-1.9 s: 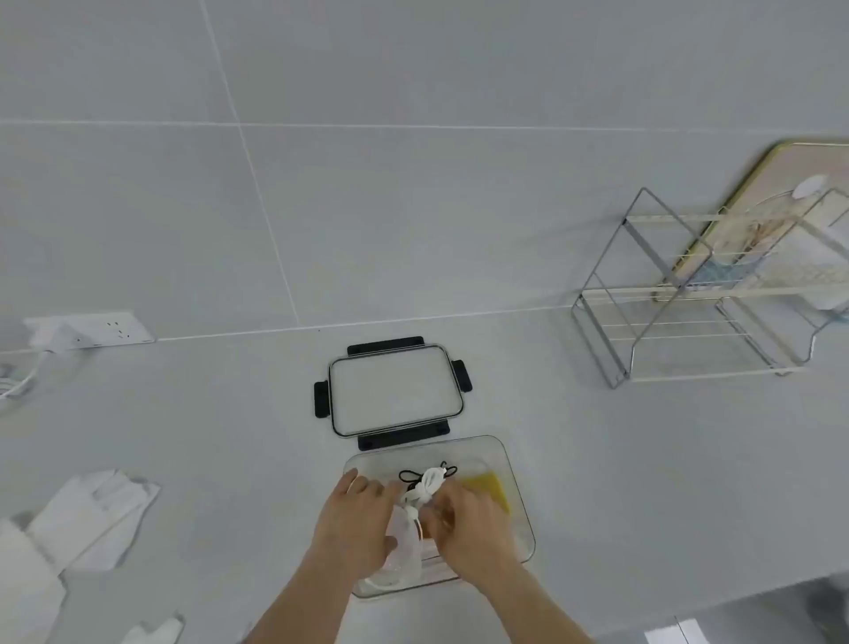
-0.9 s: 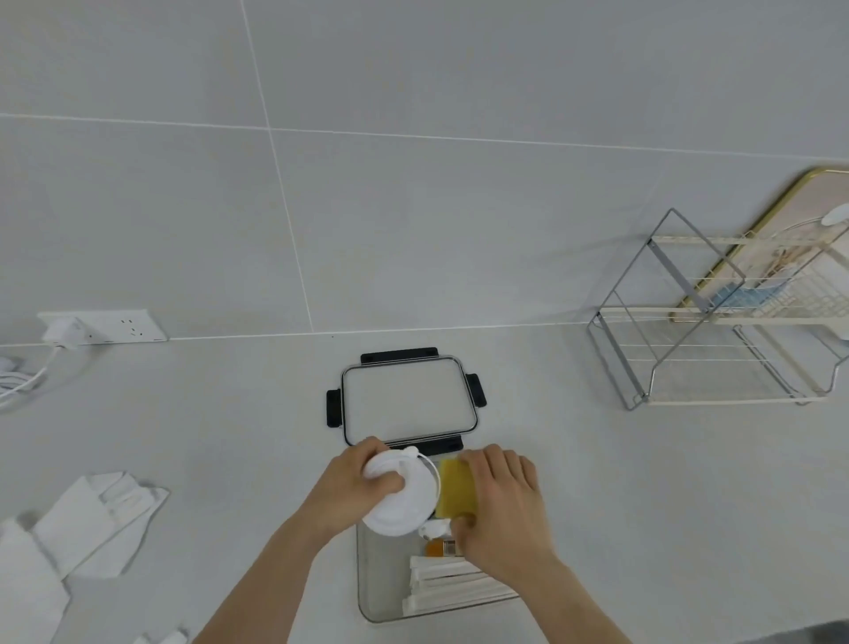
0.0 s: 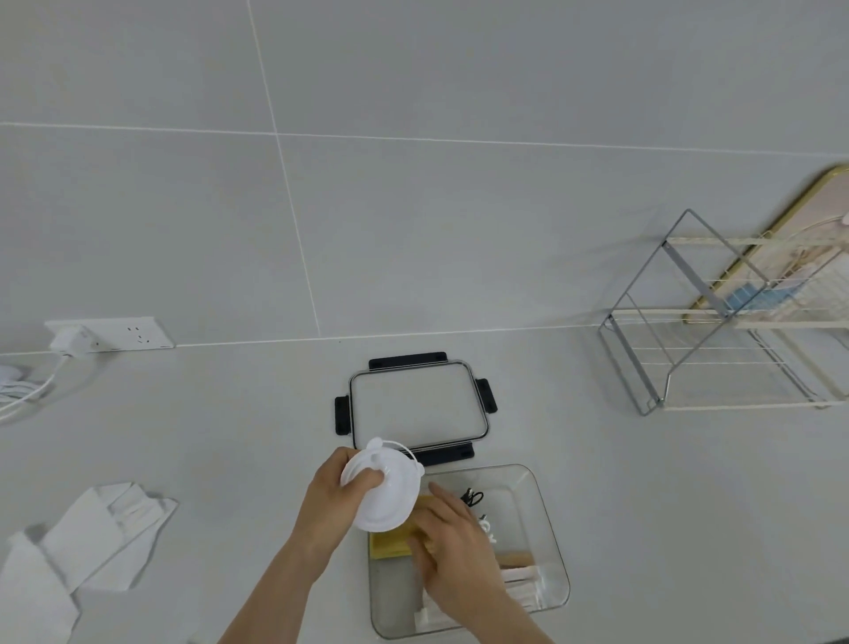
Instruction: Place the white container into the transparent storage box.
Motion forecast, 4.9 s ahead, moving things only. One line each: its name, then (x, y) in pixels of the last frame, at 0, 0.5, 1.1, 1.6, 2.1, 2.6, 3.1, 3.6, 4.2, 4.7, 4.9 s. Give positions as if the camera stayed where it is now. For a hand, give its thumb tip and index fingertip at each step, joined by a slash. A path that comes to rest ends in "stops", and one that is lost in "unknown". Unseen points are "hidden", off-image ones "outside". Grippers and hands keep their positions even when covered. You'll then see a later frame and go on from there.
round white container: (382, 487) (489, 491) (526, 473) (526, 471) (497, 496) (530, 469) (534, 469) (512, 480) (488, 516) (475, 501) (491, 494)
yellow sponge: (395, 538) (428, 512) (428, 512) (428, 512) (428, 512) (428, 512) (428, 512) (428, 512) (437, 508) stops
coiled white cable: (487, 528) (487, 528) (487, 528) (510, 552) (457, 555) (461, 541) stops
bundled black cable: (471, 498) (471, 498) (471, 498) (471, 498) (471, 498) (474, 482) (478, 467) (415, 594) (415, 586) stops
left hand: (379, 476)/(374, 470) (486, 486)/(472, 474) (468, 548)/(467, 522) (436, 571)/(442, 555) (406, 568)/(398, 541) (467, 524)/(470, 490) (478, 483)/(479, 455) (411, 586)/(419, 574) (420, 561)/(426, 526) (424, 546)/(427, 521) (407, 571)/(422, 526)
right hand: (418, 538)/(406, 523) (492, 486)/(495, 464) (536, 474)/(542, 461) (537, 474)/(543, 460) (513, 491)/(514, 476) (542, 481)/(547, 474) (542, 480)/(544, 474) (531, 483)/(534, 472) (509, 504)/(504, 482) (475, 539)/(476, 505) (468, 523)/(477, 500)

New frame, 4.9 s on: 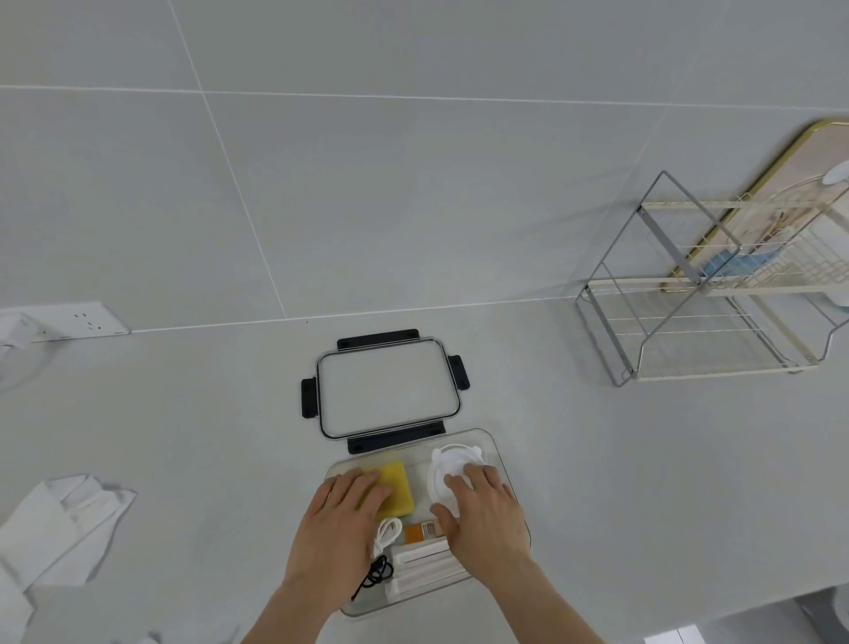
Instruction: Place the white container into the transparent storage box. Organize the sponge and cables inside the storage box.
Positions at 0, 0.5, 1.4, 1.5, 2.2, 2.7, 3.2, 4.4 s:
coiled white cable: (387, 534) (387, 534) (369, 531) (369, 530) (358, 541) (402, 520) (397, 527) (379, 525)
bundled black cable: (377, 572) (377, 572) (377, 572) (362, 564) (369, 542) (380, 560) stops
left hand: (372, 552)/(387, 507) (362, 530)/(385, 478) (345, 507)/(342, 435) (344, 506)/(343, 439) (342, 489)/(343, 450) (378, 530)/(378, 511) (397, 539)/(388, 519) (349, 533)/(385, 486)
right hand: (434, 502)/(446, 479) (445, 501)/(447, 476) (388, 565)/(384, 541) (390, 570)/(379, 547) (386, 543)/(386, 535) (434, 530)/(415, 533) (429, 535)/(419, 527) (432, 505)/(422, 480)

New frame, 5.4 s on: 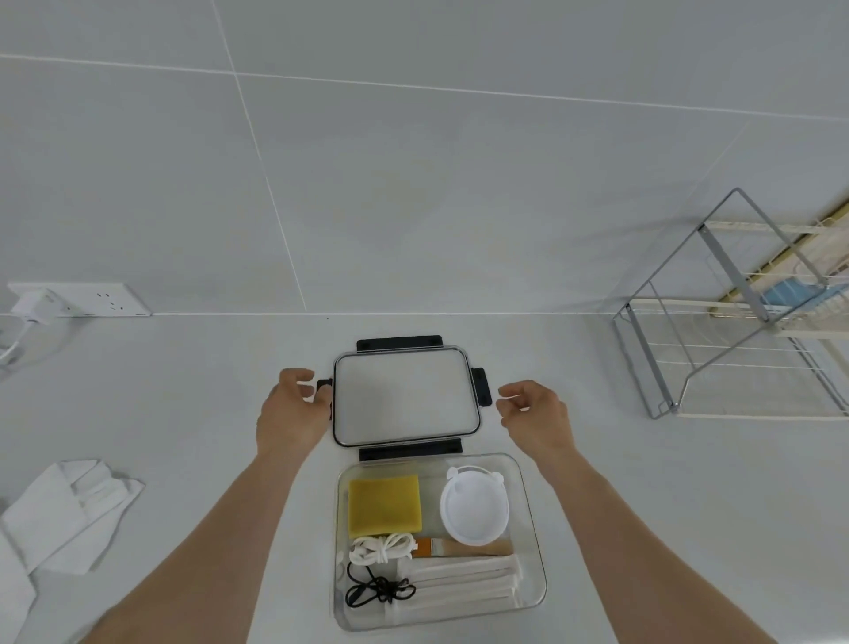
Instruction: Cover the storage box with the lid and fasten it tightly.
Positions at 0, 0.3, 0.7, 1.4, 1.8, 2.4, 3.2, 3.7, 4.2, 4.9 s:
clear lid with black latches: (405, 396) (406, 397) (405, 401) (437, 364) (424, 450) (436, 538) (438, 494) stops
left hand: (323, 387)/(310, 377) (334, 398)/(308, 386) (323, 400)/(312, 391) (330, 366)/(343, 355) (319, 469)/(325, 459) (319, 540)/(322, 525) (350, 483)/(319, 467) (358, 470)/(328, 444) (350, 466)/(341, 456) (428, 425)/(428, 392)
right hand: (503, 403)/(500, 395) (496, 391)/(498, 381) (485, 394)/(492, 384) (534, 376)/(526, 370) (560, 445)/(526, 439) (524, 524)/(539, 512) (527, 492)/(541, 476) (513, 475)/(539, 445) (530, 471)/(522, 468) (412, 587)/(436, 475)

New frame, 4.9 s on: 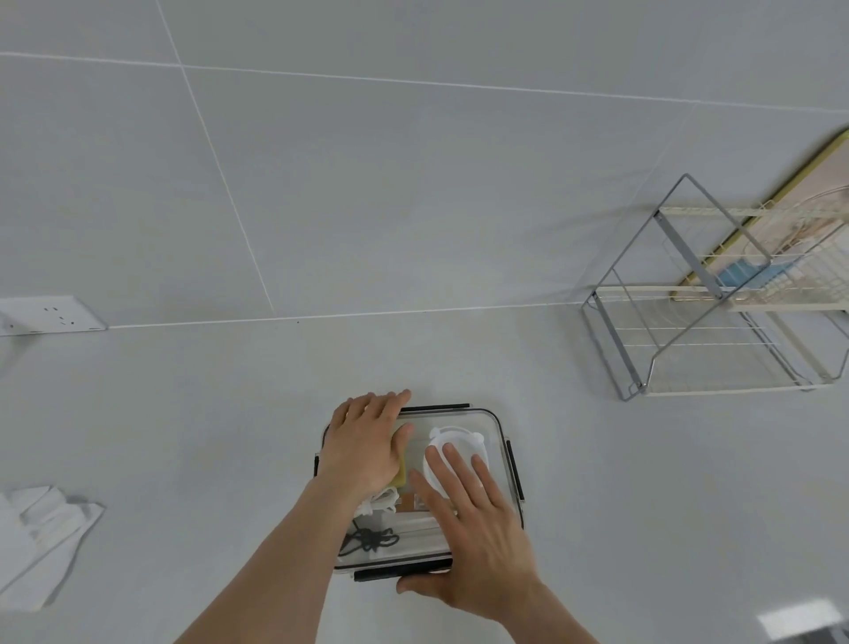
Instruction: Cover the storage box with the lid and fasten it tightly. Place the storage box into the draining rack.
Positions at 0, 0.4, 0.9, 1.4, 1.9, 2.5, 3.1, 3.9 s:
clear lid with black latches: (418, 489) (417, 486) (414, 487) (417, 465) (443, 354) (714, 402) (826, 375) (767, 336)
transparent storage box: (418, 495) (418, 495) (418, 495) (417, 472) (442, 367) (716, 413) (832, 382) (774, 341)
left hand: (405, 419)/(403, 387) (403, 422)/(403, 405) (351, 451)/(311, 416) (349, 469)/(318, 452) (351, 358)/(320, 328) (630, 394)/(598, 356) (794, 388)/(750, 347) (762, 360)/(719, 329)
right hand: (395, 584)/(414, 468) (399, 576)/(413, 472) (475, 456)/(519, 428) (482, 466)/(502, 440) (538, 365)/(542, 337) (815, 428)/(800, 413) outside (799, 340)/(816, 320)

